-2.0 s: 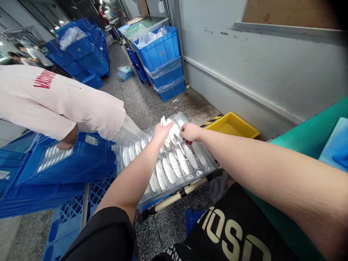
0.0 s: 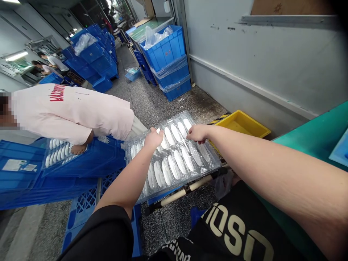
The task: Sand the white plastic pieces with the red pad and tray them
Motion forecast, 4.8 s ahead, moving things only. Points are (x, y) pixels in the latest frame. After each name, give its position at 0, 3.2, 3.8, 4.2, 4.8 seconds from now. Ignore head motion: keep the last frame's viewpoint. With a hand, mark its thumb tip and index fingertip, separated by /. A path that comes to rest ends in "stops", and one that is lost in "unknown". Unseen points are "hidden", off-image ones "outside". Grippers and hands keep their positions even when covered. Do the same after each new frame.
left hand: (162, 130)/(156, 131) outside outside unknown

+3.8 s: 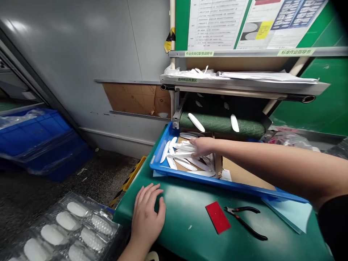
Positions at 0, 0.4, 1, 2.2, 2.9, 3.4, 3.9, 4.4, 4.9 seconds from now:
red sanding pad: (217, 217) (217, 217) (217, 217) (217, 217) (217, 217) (218, 217) (210, 221) (224, 221) (241, 236)
bunch of white plastic pieces: hidden hidden hidden hidden (194, 136) (181, 207) (180, 253) (195, 218) (205, 223)
left hand: (161, 199)/(164, 193) (155, 194)/(161, 189) (176, 169)/(178, 168) (210, 172)/(198, 172) (196, 140)/(190, 140) (190, 211)/(182, 189) (189, 243)/(195, 246) (216, 221)/(205, 216) (223, 224)/(218, 224)
right hand: (192, 156)/(191, 141) (201, 151)/(200, 142) (241, 225)/(238, 230) (239, 198)/(234, 201) (242, 209)/(236, 218) (224, 228)/(217, 206) (222, 235)/(205, 207) (243, 222)/(225, 225) (243, 226)/(215, 202)

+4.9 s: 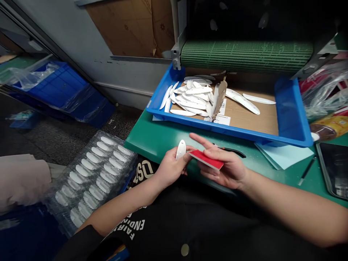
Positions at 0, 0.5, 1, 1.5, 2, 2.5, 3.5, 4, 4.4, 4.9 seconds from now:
red sanding pad: (207, 160) (205, 171) (213, 153) (213, 148) (194, 160) (196, 157) (215, 169) (216, 167) (216, 141) (197, 156)
bunch of white plastic pieces: (181, 151) (188, 164) (192, 170) (190, 169) (176, 82) (178, 105) (186, 165) (190, 166) (192, 168) (187, 88)
left hand: (192, 151)/(194, 153) (197, 165)/(192, 176) (196, 168)/(191, 175) (190, 167)/(191, 167) (179, 91)/(177, 91) (187, 105)/(186, 103) (196, 171)/(191, 178) (191, 165)/(196, 167) (192, 166)/(192, 166) (188, 95)/(186, 97)
right hand: (205, 152)/(191, 137) (197, 157)/(189, 155) (202, 149)/(197, 147) (207, 148)/(199, 146) (197, 160)/(185, 158) (199, 158)/(188, 154) (206, 148)/(195, 149) (207, 149)/(198, 145) (209, 141)/(202, 136) (199, 156)/(188, 153)

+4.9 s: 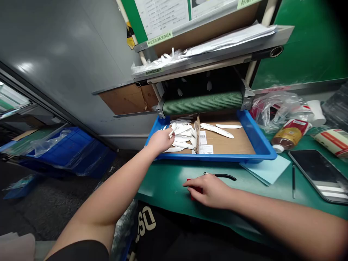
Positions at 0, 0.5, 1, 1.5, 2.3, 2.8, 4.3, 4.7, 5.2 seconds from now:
red sanding pad: (191, 190) (189, 183) (214, 166) (207, 170) (205, 171) hidden (198, 190) (201, 207) (203, 205)
bunch of white plastic pieces: (171, 133) (176, 148) (184, 174) (190, 195) (187, 186) hidden (180, 218) (186, 230) (185, 230)
left hand: (173, 137)/(173, 138) (181, 137)/(178, 137) (192, 175)/(188, 174) (195, 195)/(200, 194) (180, 183)/(187, 181) (177, 147)/(177, 144) (185, 218)/(188, 212) (185, 224)/(189, 218) (180, 226)/(185, 222)
right hand: (192, 189)/(183, 188) (192, 189)/(183, 186) (204, 157)/(194, 158) (198, 168)/(193, 166) (201, 165)/(194, 162) (197, 187)/(191, 186) (184, 187)/(184, 183) (187, 199)/(187, 195) (186, 200)/(185, 196)

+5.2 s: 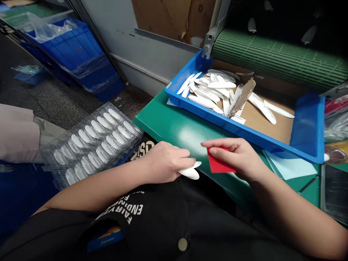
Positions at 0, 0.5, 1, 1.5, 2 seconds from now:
red sanding pad: (220, 162) (206, 156) (207, 158) hidden hidden
bunch of white plastic pieces: (190, 171) (178, 119) (176, 114) (174, 109) (172, 105)
left hand: (187, 166)/(191, 166) (192, 119)/(192, 113) (199, 105)/(205, 102) (202, 106)/(208, 106) (182, 110)/(184, 98)

